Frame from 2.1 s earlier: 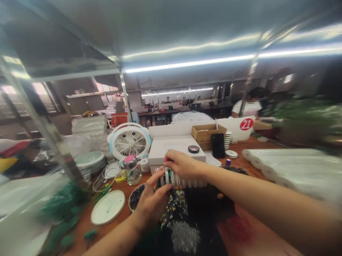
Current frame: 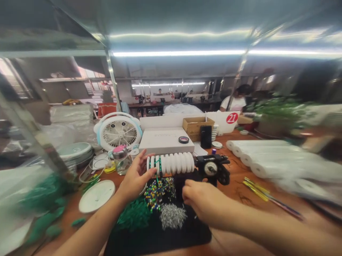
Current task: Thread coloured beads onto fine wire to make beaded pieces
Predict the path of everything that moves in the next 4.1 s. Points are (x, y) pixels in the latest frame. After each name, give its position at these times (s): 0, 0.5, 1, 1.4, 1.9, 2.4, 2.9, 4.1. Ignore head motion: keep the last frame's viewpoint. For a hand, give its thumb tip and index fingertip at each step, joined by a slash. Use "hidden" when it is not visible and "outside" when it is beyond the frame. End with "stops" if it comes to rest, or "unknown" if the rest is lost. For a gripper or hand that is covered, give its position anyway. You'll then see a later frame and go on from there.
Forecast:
left hand: (154, 167)/(147, 150) (155, 168)/(146, 150) (153, 170)/(145, 152) (155, 169)/(147, 151) (154, 167)/(148, 151) (150, 182)/(157, 177) (151, 163)/(157, 160) (162, 165)/(167, 163)
right hand: (187, 195)/(187, 200) (182, 180)/(179, 184) (145, 160)/(145, 162) (163, 167)/(163, 170) (188, 193)/(183, 194) (164, 161)/(160, 158) (164, 161)/(159, 159) (165, 148)/(167, 152)

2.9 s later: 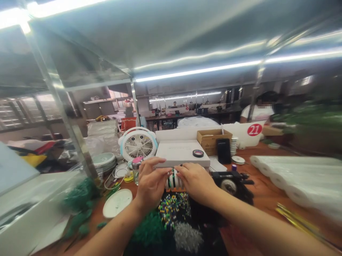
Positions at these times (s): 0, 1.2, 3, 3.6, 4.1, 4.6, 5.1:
left hand: (167, 174)/(172, 172) (177, 176)/(182, 176) unknown
right hand: (179, 173)/(175, 170) (180, 160)/(183, 165) unknown

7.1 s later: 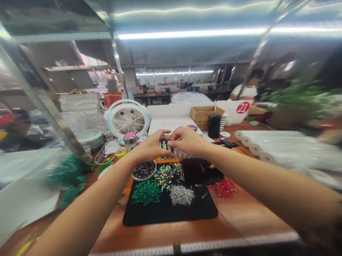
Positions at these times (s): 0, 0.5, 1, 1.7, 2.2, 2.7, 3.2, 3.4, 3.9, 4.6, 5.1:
left hand: (174, 156)/(172, 133) (169, 158)/(174, 137) (166, 155)/(173, 156) (165, 162)/(172, 162) (167, 156)/(171, 155) (165, 156)/(170, 156) (165, 156)/(170, 155) (164, 156)/(170, 155) (166, 158)/(169, 157) (167, 163)/(168, 148) (167, 159)/(164, 128)
right hand: (169, 143)/(173, 147) (179, 150)/(177, 151) (181, 144)/(175, 140) (177, 140)/(175, 143) (181, 178)/(179, 183) (175, 176)/(175, 179) (175, 179)/(173, 180) (174, 182)/(171, 183) (170, 152)/(170, 156) (170, 160)/(169, 164) (167, 147)/(167, 150)

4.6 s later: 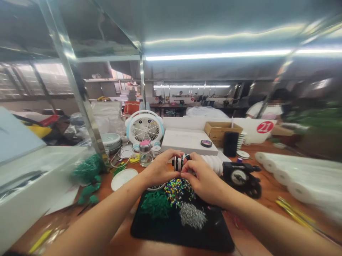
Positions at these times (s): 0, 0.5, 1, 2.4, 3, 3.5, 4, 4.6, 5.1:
left hand: (182, 175)/(184, 159) (182, 171)/(181, 140) (181, 169)/(183, 141) (170, 168)/(175, 143) (172, 164)/(179, 156) (172, 151)/(178, 149) (171, 171)/(179, 170) (170, 183)/(178, 183) (177, 153)/(180, 154)
right hand: (185, 173)/(184, 176) (183, 158)/(183, 162) (184, 158)/(184, 161) (191, 173)/(186, 175) (190, 160)/(186, 154) (191, 161)/(187, 152) (190, 156)/(187, 154) (192, 170)/(189, 159) (184, 146)/(189, 154)

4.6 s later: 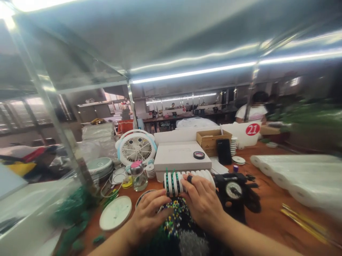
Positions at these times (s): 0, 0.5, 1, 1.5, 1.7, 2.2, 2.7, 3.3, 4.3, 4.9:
left hand: (165, 212)/(173, 211) (168, 176)/(171, 177) (172, 175)/(172, 174) (170, 176)/(173, 175) (171, 176)/(172, 175) (169, 178)/(172, 177) (169, 180)/(174, 177) (170, 186)/(171, 175) (173, 195)/(173, 179) (174, 195)/(172, 179)
right hand: (186, 193)/(181, 181) (176, 166)/(183, 173) (195, 225)/(192, 229) (187, 213)/(187, 220) (190, 214)/(187, 214) (185, 231)/(181, 230) (172, 171)/(171, 173) (172, 178)/(171, 180) (171, 178)/(168, 180) (167, 177)/(169, 178)

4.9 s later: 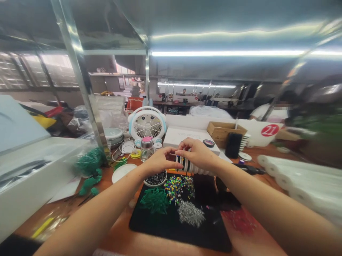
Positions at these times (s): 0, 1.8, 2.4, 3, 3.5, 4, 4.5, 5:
white grooved roller with bead strands: (199, 166) (208, 166) stops
right hand: (178, 152)/(179, 154) (259, 197)/(252, 192) (318, 244)/(310, 243) outside outside outside outside outside

